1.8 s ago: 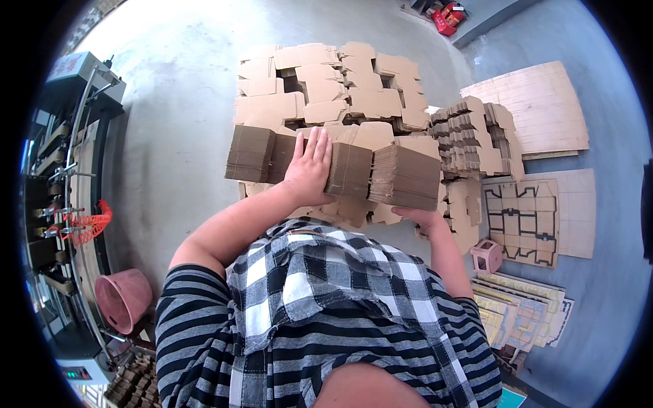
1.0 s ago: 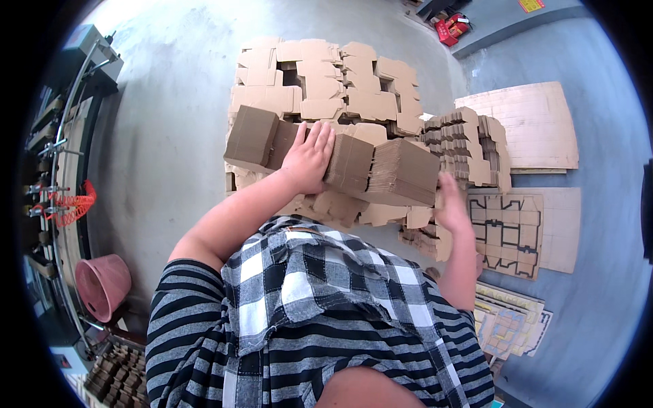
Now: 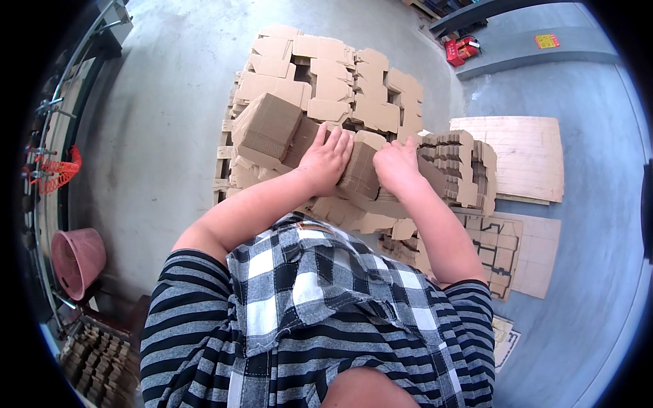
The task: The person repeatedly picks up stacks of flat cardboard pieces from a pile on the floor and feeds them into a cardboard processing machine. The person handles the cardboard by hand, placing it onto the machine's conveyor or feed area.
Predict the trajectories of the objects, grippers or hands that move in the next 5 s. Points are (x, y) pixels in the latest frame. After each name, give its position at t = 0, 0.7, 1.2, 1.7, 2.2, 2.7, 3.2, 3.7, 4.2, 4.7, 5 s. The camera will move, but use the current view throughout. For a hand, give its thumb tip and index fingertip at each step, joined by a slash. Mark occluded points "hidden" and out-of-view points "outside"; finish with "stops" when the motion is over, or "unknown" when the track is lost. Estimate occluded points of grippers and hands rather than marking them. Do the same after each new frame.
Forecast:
right hand: (386, 167)/(385, 165) (397, 170)/(398, 165) (405, 159)/(404, 160) (378, 179)/(379, 175) (396, 178)/(398, 175) (417, 183)/(417, 178) (411, 189)/(414, 189) (423, 160)/(422, 157) (417, 192)/(419, 190) (409, 197)/(411, 194) (445, 143)/(449, 146)

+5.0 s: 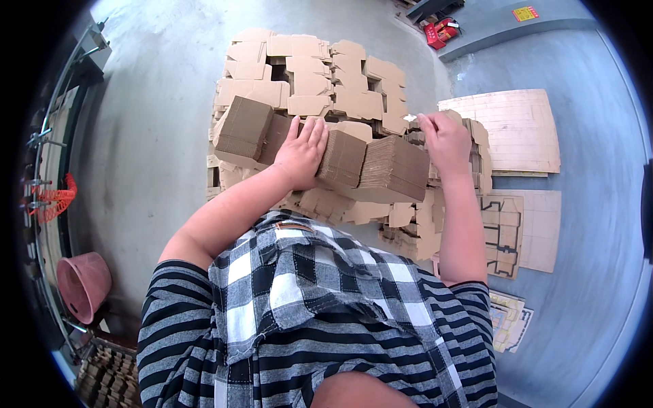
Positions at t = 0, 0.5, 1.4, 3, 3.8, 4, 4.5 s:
right hand: (423, 120)/(428, 123) (387, 168)/(398, 170) (399, 165)/(403, 169) (391, 165)/(400, 169) (391, 172)/(397, 177) (408, 151)/(413, 150) (401, 179)/(395, 164)

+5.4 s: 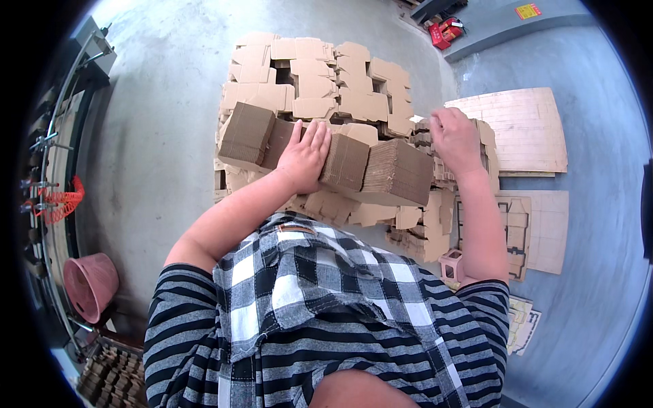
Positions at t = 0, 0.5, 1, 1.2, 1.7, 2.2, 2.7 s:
thick stack of brown die-cut cardboard blanks: (325, 159) (326, 160) (322, 163) (320, 163) (322, 162) (322, 160) (308, 158)
right hand: (420, 135)/(430, 116) (372, 197)/(380, 141) (438, 180)/(414, 163) (431, 181)/(403, 165) (436, 184)/(415, 157) (427, 185)/(402, 165) (394, 184)/(384, 173)

